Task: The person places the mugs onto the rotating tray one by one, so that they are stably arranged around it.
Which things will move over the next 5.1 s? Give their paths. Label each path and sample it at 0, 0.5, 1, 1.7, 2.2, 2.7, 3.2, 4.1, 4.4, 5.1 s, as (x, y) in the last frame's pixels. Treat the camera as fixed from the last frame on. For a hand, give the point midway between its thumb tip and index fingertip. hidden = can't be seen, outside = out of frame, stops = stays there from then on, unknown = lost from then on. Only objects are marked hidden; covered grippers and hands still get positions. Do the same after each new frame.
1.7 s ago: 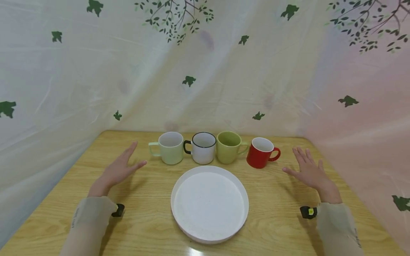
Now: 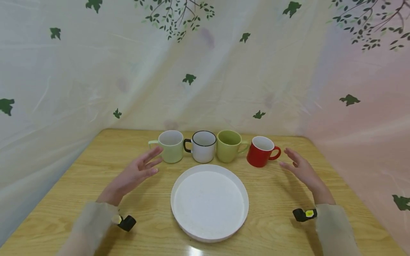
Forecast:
left hand: (160, 158) (171, 171) (177, 178) (180, 187) stops
right hand: (283, 155) (284, 154) (281, 154) (279, 155) (278, 151) (277, 147) (274, 148) (273, 147) (274, 148) (278, 151)

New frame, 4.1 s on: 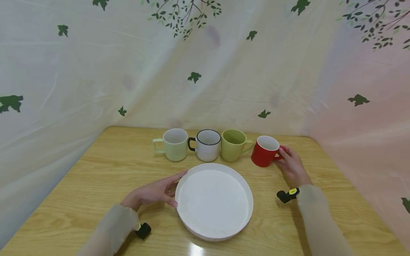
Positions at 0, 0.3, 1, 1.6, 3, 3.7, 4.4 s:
red mug with white interior: (265, 151) (265, 151) (267, 151) (267, 151) (266, 144) (250, 151) (231, 159)
right hand: (279, 148) (279, 148) (283, 151) (283, 150) (284, 144) (269, 150) (249, 156)

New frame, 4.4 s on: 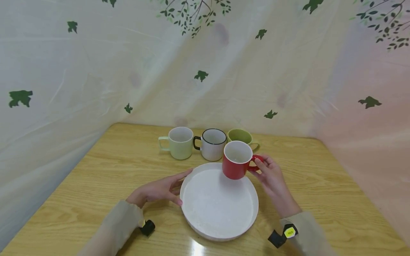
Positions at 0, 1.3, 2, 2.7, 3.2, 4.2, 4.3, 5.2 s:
red mug with white interior: (237, 159) (216, 167) stops
right hand: (256, 157) (234, 162) stops

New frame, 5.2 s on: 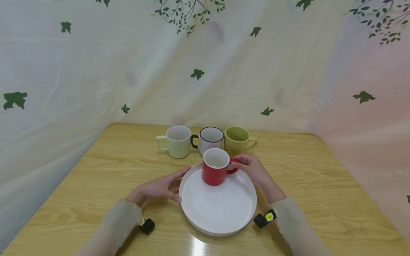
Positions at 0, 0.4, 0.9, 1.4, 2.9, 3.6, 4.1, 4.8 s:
right hand: (232, 161) (233, 160) (246, 151) (255, 143) (252, 139) (252, 140) stops

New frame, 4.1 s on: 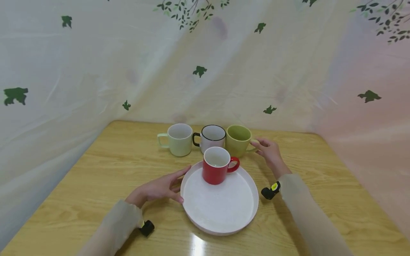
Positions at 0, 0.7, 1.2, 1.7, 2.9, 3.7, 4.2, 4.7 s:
olive green mug: (238, 141) (239, 141) (238, 142) (239, 141) (246, 143) (233, 156) (230, 159) (225, 161)
left hand: (189, 182) (189, 187) (189, 190) (189, 193) stops
right hand: (253, 140) (253, 142) (253, 142) (253, 142) (263, 144) (252, 157) (250, 159) (245, 160)

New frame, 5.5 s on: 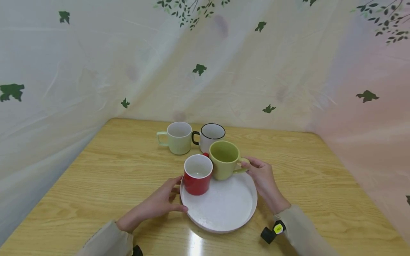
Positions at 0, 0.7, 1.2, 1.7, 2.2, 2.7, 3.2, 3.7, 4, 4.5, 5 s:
olive green mug: (224, 160) (225, 160) (225, 160) (225, 160) (227, 161) (230, 162) (233, 163) (235, 164) stops
right hand: (242, 160) (242, 161) (242, 161) (244, 161) (247, 165) (250, 169) (250, 174) (252, 177) (253, 178) (256, 179) (252, 183)

